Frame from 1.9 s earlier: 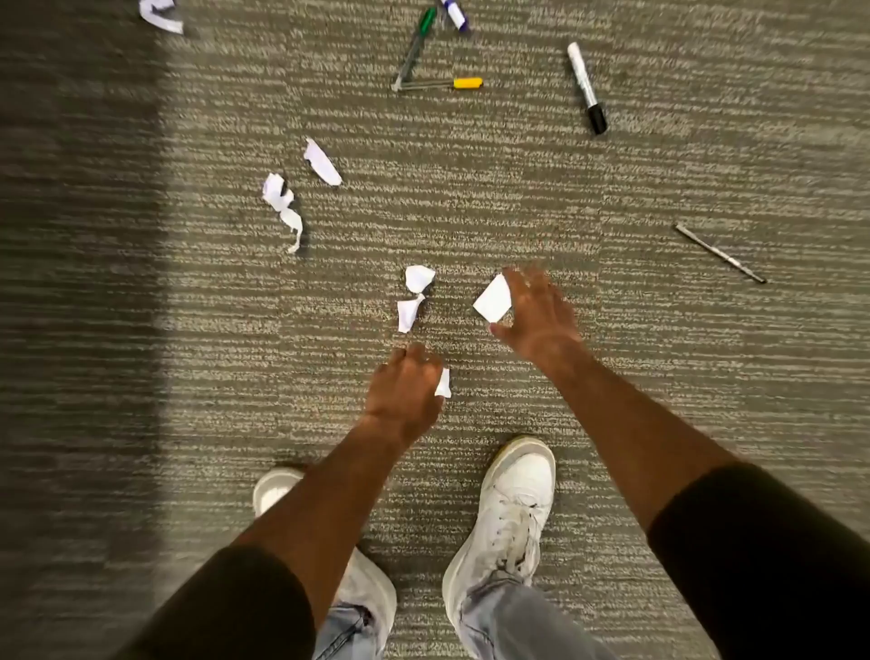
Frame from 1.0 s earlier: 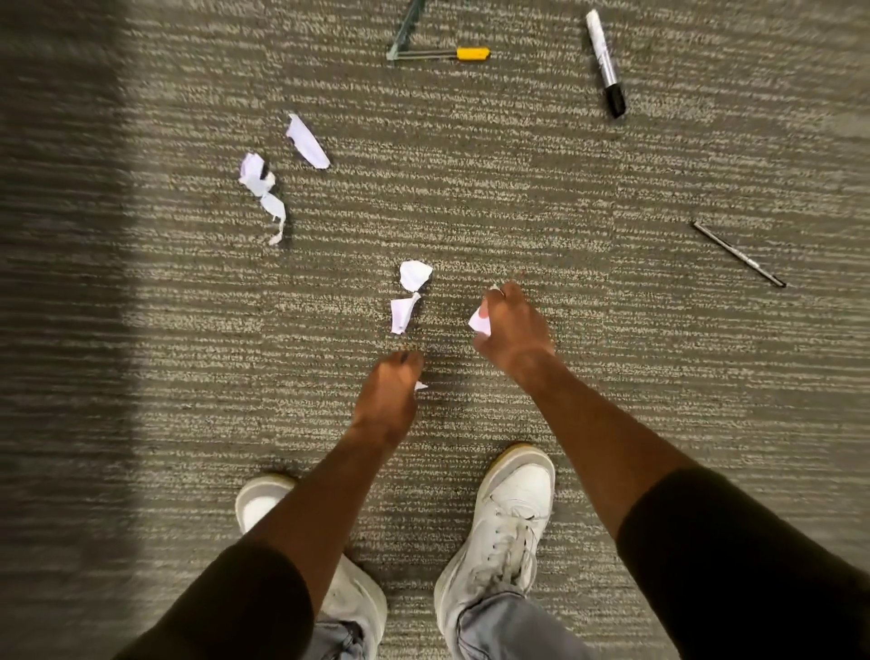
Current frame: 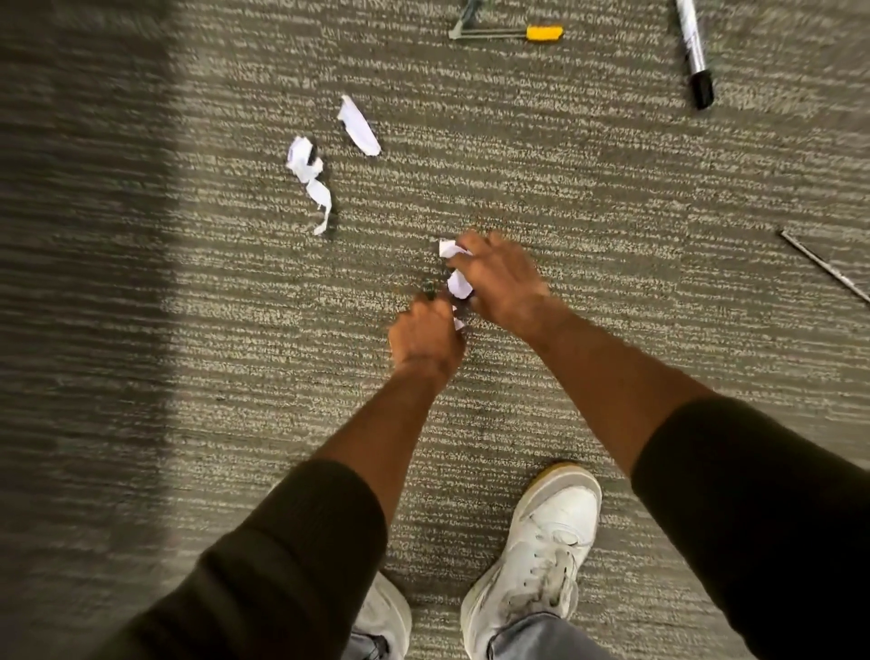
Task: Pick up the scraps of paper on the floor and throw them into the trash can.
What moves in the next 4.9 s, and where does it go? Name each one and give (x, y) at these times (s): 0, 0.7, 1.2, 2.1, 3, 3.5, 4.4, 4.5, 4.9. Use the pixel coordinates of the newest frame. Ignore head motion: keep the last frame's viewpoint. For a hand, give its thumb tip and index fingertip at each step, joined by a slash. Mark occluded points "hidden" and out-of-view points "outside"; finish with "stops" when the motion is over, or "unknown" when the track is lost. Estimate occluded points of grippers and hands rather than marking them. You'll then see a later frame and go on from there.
square paper scrap: (450, 249) (530, 241) hidden hidden hidden hidden hidden hidden hidden
small paper scrap: (458, 324) (392, 308) hidden hidden hidden hidden hidden hidden hidden
rounded paper scrap: (459, 284) (553, 259) hidden hidden hidden hidden hidden hidden hidden
tapered paper scrap: (433, 314) (395, 310) hidden hidden hidden hidden hidden hidden hidden
left hand: (450, 325)/(437, 305) (393, 322)/(376, 300) unknown
right hand: (478, 299)/(455, 258) (544, 256)/(536, 235) unknown

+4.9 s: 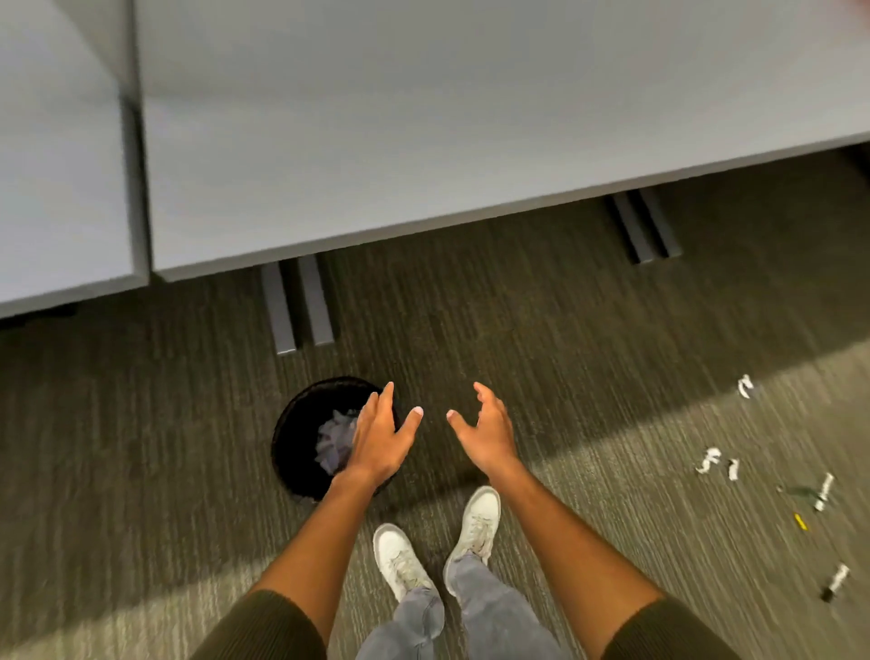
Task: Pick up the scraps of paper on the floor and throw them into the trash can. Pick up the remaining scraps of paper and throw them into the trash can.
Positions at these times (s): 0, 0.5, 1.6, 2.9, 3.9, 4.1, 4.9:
long twisted paper scrap: (710, 460) (710, 460) (710, 460) (710, 460) (707, 464) (709, 460) (733, 402)
oblong paper scrap: (733, 469) (733, 469) (733, 469) (733, 469) (732, 459) (736, 464) (766, 415)
left hand: (418, 407)/(388, 382) (599, 423)/(567, 380) outside (850, 450)/(835, 433) (716, 452)/(723, 454) (716, 447)/(723, 453) (738, 388)/(746, 394)
right hand: (449, 410)/(476, 383) (643, 444)/(670, 430) outside (867, 474)/outside (732, 468)/(742, 455) (736, 469)/(741, 459) (762, 412)/(764, 412)

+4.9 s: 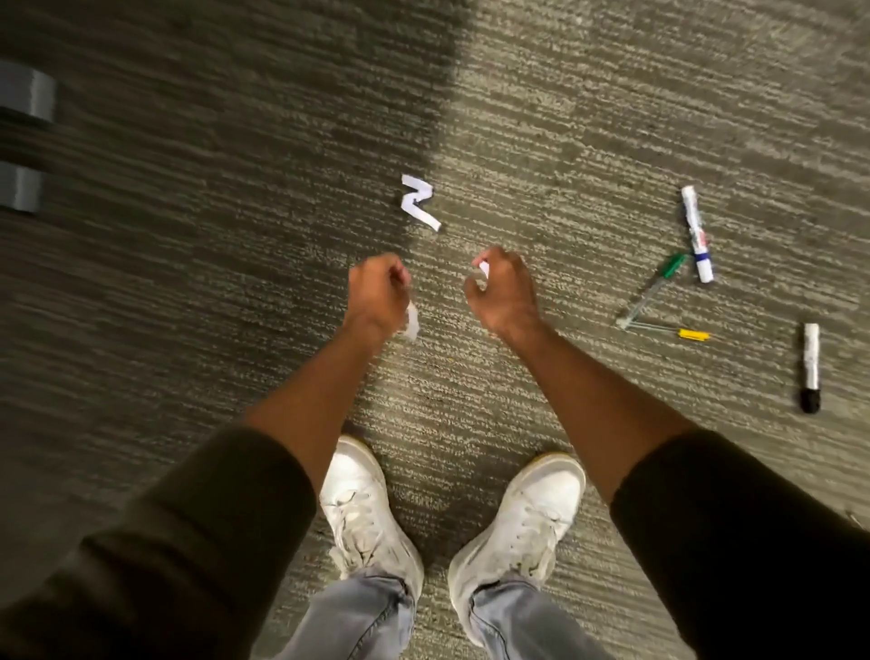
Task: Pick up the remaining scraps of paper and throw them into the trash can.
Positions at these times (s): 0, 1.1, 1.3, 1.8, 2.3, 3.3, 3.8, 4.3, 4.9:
long twisted paper scrap: (411, 318) (380, 309) (334, 370) hidden hidden hidden hidden outside outside
oblong paper scrap: (484, 268) (566, 304) (648, 365) hidden hidden hidden hidden outside hidden
zigzag paper strip: (419, 201) (503, 277) (561, 329) hidden hidden hidden hidden outside outside
left hand: (389, 283)/(409, 283) (362, 313)/(375, 294) (311, 393)/(337, 354) unknown
right hand: (470, 276)/(478, 261) (556, 306)/(559, 290) (637, 384)/(632, 362) unknown

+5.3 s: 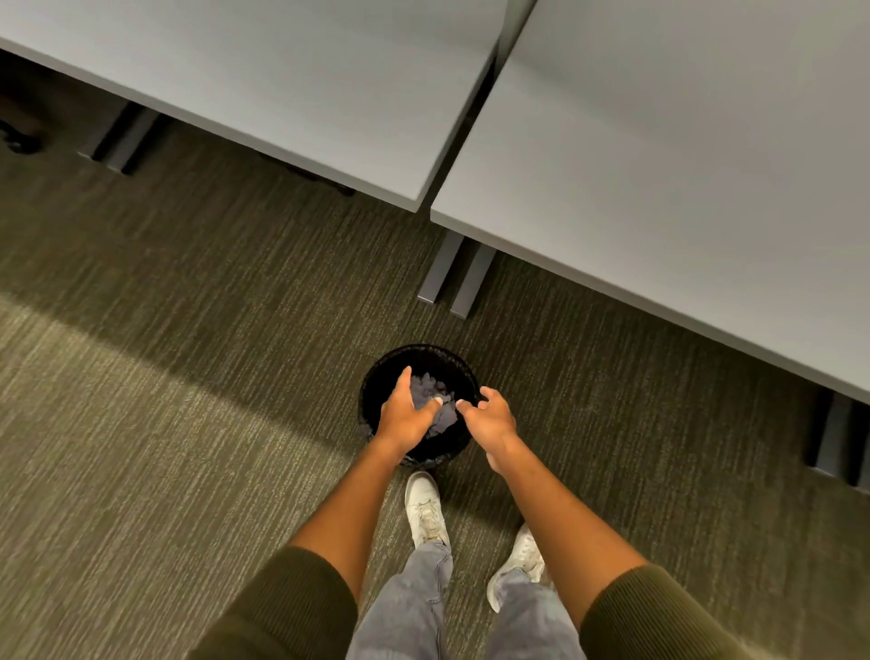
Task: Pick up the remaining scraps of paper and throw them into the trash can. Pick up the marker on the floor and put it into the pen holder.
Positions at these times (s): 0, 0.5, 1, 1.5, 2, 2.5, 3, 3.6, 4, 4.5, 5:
left hand: (440, 398)/(408, 366) (519, 444)/(509, 383) outside/(729, 584) outside outside outside outside outside outside outside outside
right hand: (460, 400)/(483, 388) (554, 441)/(589, 416) outside outside outside outside outside outside outside outside outside

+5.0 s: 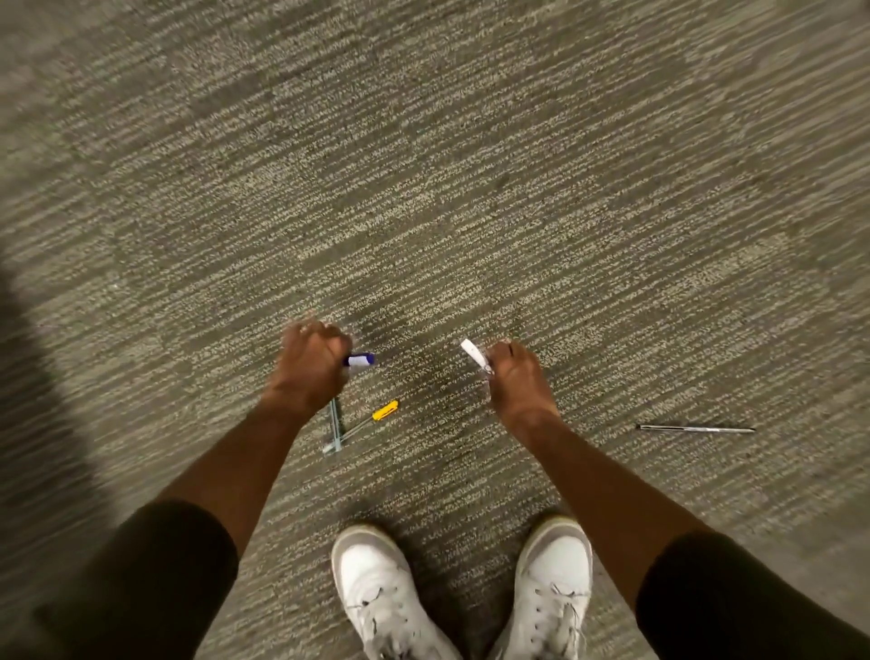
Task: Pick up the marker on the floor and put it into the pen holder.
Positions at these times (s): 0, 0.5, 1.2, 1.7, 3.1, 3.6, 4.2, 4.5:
blue-capped white marker: (351, 361) (380, 417) hidden hidden hidden hidden hidden hidden
black-capped white marker: (480, 359) (597, 403) hidden hidden hidden hidden hidden hidden
left hand: (348, 368)/(345, 357) (382, 466)/(369, 438) unknown
right hand: (508, 386)/(490, 352) (652, 468)/(621, 390) unknown

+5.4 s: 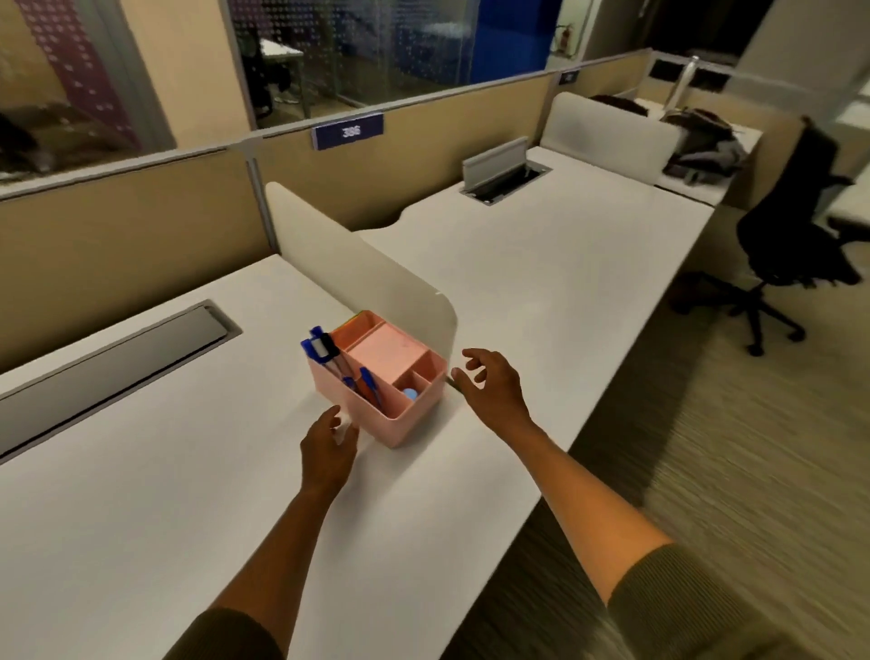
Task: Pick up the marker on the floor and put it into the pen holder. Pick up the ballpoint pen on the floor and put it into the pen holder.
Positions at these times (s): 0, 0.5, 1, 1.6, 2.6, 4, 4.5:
left hand: (356, 425)/(338, 408) (511, 530)/(480, 495) outside outside outside outside outside
right hand: (454, 370)/(464, 353) (653, 549)/(685, 498) outside outside outside outside outside

